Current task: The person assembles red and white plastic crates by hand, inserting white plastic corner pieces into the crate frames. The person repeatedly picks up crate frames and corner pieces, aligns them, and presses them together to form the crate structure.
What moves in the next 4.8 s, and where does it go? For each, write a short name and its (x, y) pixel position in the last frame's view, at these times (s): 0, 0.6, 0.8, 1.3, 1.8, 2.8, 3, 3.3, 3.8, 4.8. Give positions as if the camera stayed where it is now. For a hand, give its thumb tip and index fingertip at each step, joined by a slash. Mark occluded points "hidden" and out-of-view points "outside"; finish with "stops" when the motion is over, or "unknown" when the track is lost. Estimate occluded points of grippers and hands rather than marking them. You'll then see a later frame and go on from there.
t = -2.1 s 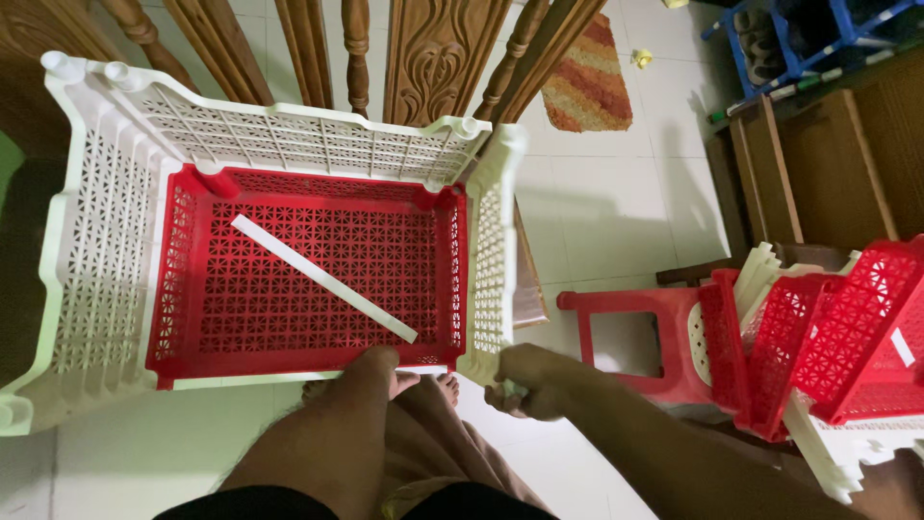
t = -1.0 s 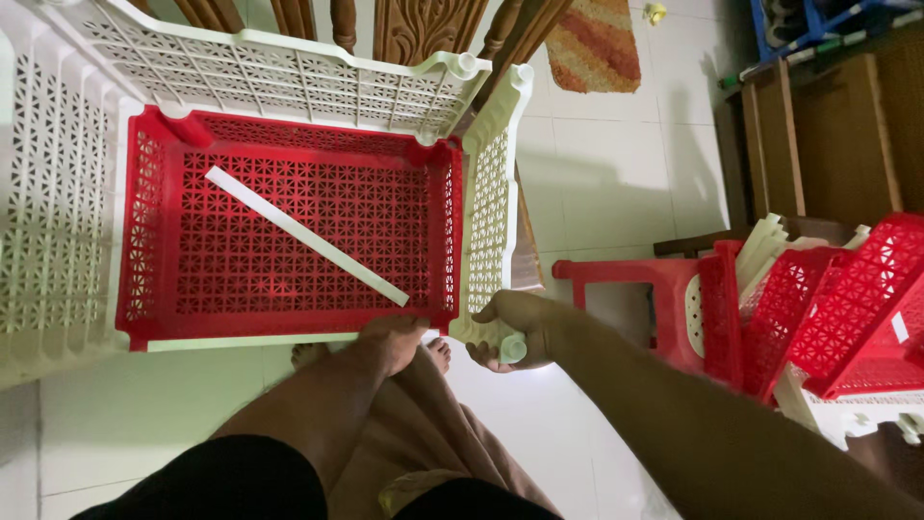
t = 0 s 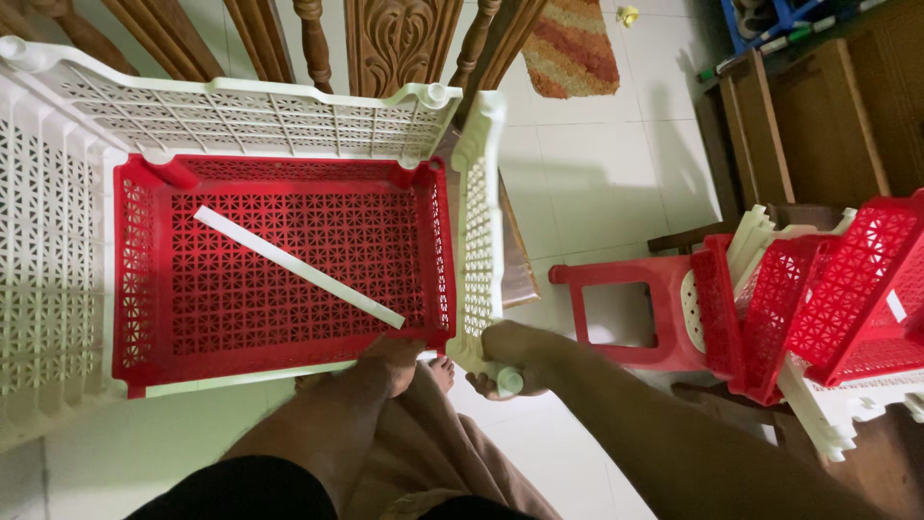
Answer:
short white lattice side panel: (478, 238) (492, 235) (486, 232) (482, 233) (471, 241) (486, 233) (487, 234) (482, 245) (500, 242) (493, 235)
left hand: (406, 361)/(421, 345) (404, 361)/(422, 339) (401, 361)/(420, 337) (403, 354)/(418, 337) (394, 365)/(413, 336) (401, 353)/(418, 329) (399, 356)/(417, 331) (390, 365)/(415, 337) (421, 334)/(423, 337) (392, 366)/(408, 342)
right hand: (480, 355)/(467, 358) (466, 326)/(456, 349) (462, 315)/(449, 343) (459, 319)/(445, 338) (466, 357)/(454, 359) (470, 333)/(462, 342) (471, 344)/(465, 346) (473, 367)/(461, 362) (484, 349)/(462, 345) (455, 387)/(458, 353)

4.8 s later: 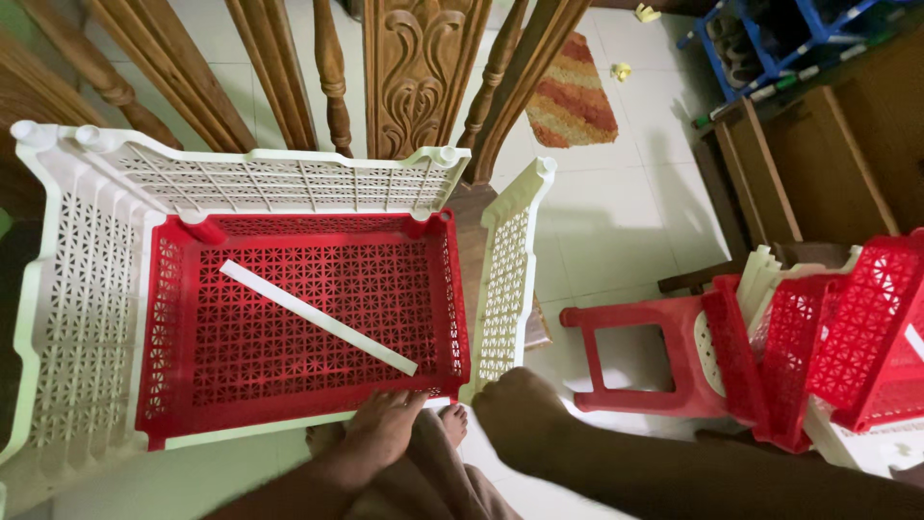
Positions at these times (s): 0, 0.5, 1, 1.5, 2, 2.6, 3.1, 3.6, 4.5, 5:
short white lattice side panel: (507, 283) (505, 284) (525, 293) (555, 303) (561, 315) (579, 332) (553, 313) (609, 379) (597, 340) (545, 302)
left hand: (407, 416)/(422, 391) (418, 410)/(430, 394) (430, 407)/(432, 393) (431, 409)/(432, 399) (427, 415)/(438, 397) (423, 414)/(440, 391) (417, 410)/(442, 385) (416, 407)/(443, 383) (406, 408)/(438, 382) (405, 410)/(438, 382)
right hand: (477, 438)/(477, 403) (464, 446)/(469, 417) (465, 441)/(473, 420) (467, 394)/(473, 368) (509, 388)/(500, 393) (516, 392)/(492, 403) (511, 407)/(499, 401) (517, 387)/(486, 391) (515, 385)/(480, 392) (507, 409)/(488, 400)

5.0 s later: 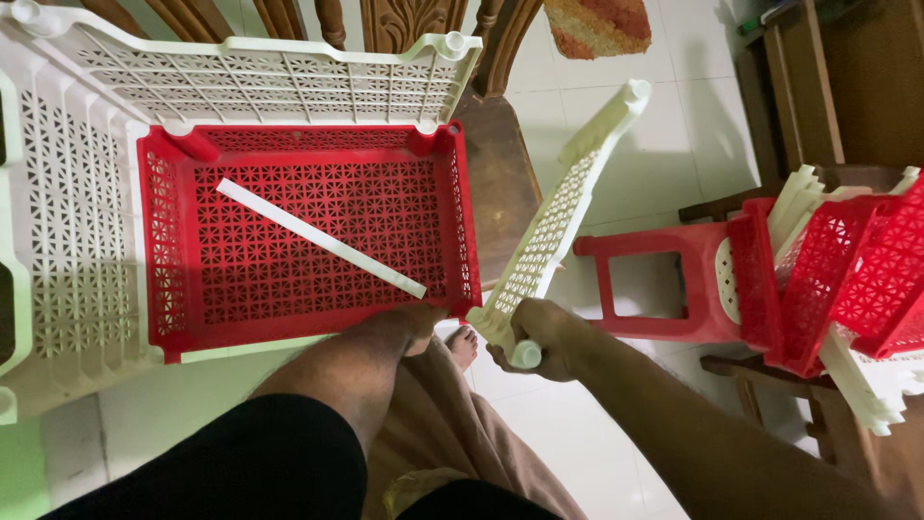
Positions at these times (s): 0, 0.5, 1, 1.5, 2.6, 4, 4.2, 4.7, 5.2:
short white lattice side panel: (556, 228) (615, 295) (637, 200) (613, 188) (679, 265) (882, 402) (907, 386) outside outside
red crate base with white side panel: (310, 238) (307, 235) (315, 232) (326, 217) stops
left hand: (414, 336)/(446, 310) (421, 332)/(443, 307) (447, 277)/(441, 271) (433, 223)/(430, 136) (658, 301)/(655, 263) (922, 381)/(911, 339) outside outside outside
right hand: (512, 337)/(494, 328) (577, 271)/(526, 282) (570, 289)/(530, 266) (546, 284)/(504, 257) (823, 425)/(777, 402) outside outside outside outside

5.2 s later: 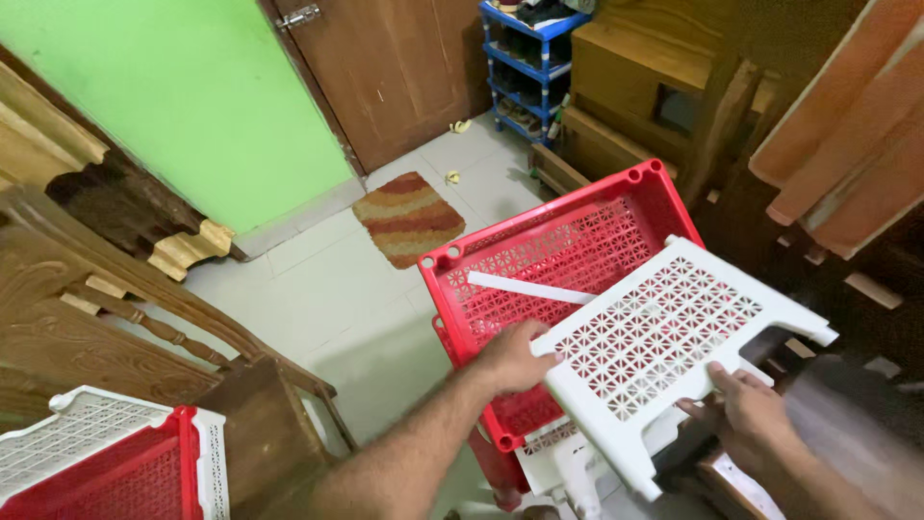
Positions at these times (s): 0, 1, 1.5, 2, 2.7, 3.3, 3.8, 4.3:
short white lattice side panel: (664, 344) (636, 373) (635, 381) (630, 373) (617, 361) (617, 361) hidden hidden
left hand: (560, 356)/(543, 324) (541, 400)/(526, 403) (537, 412)/(535, 421) (543, 412)/(539, 419) (452, 405)/(459, 404) outside outside outside
right hand: (711, 364)/(701, 369) (655, 371)/(649, 375) (647, 384)/(642, 394) (642, 394)/(659, 419) (514, 380)/(528, 388) (217, 496)/(264, 477) outside outside

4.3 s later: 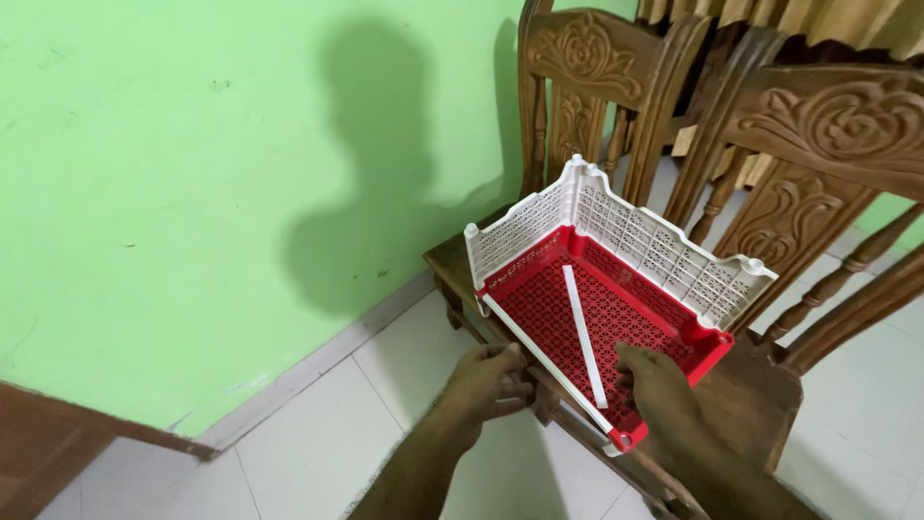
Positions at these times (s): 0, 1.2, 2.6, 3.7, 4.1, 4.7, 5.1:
red crate base with white side panel: (595, 332) (595, 332) (598, 314) (584, 316) (588, 339) (581, 313) (590, 312)
long white lattice back panel: (661, 256) (661, 256) (661, 256) (661, 256) (661, 256) (671, 255) (692, 265)
left hand: (513, 345)/(519, 353) (476, 224)/(480, 206) (522, 225)/(527, 210) (598, 175)/(606, 171) (598, 191)/(601, 186) (594, 170)/(589, 167) (580, 181)/(581, 174)
right hand: (619, 344)/(616, 365) (529, 244)/(528, 257) (506, 256)/(497, 263) (486, 249)/(481, 244) (538, 223)/(535, 235) (601, 159)/(616, 160) (619, 166)/(624, 172)

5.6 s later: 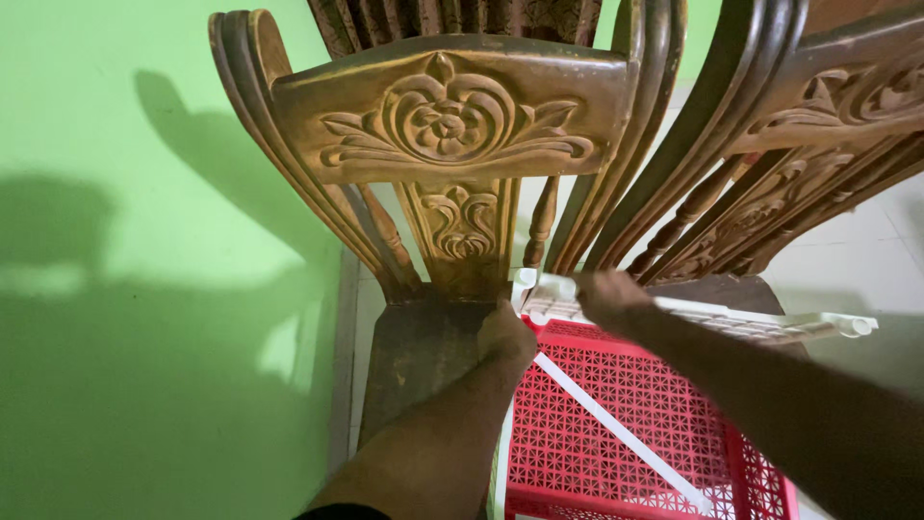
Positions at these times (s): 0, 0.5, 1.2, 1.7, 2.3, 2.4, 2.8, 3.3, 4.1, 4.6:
red crate base with white side panel: (635, 433) (634, 440) (641, 434) (650, 436) (641, 428) (638, 432) (636, 430) (634, 423) (636, 426) (646, 418)
long white lattice back panel: (693, 318) (701, 328) (709, 333) (724, 330) (708, 316) (702, 323) (690, 320) (697, 315) (693, 315) (692, 300)
left hand: (522, 321)/(511, 309) (527, 323)/(513, 309) (527, 322)/(508, 310) (523, 320)/(502, 310) (519, 319)/(497, 312) (513, 318)/(492, 313) (498, 323)/(477, 323) (500, 320)/(479, 322) (484, 301)/(464, 305) (581, 424)/(578, 352)
right hand: (581, 291)/(571, 291) (584, 307)/(571, 304) (586, 304)/(572, 303) (588, 313)/(565, 307) (569, 307)/(583, 300) (564, 314)/(575, 306) (550, 302)/(577, 306) (568, 313)/(572, 311) (560, 298)/(587, 295) (564, 290)/(591, 287)

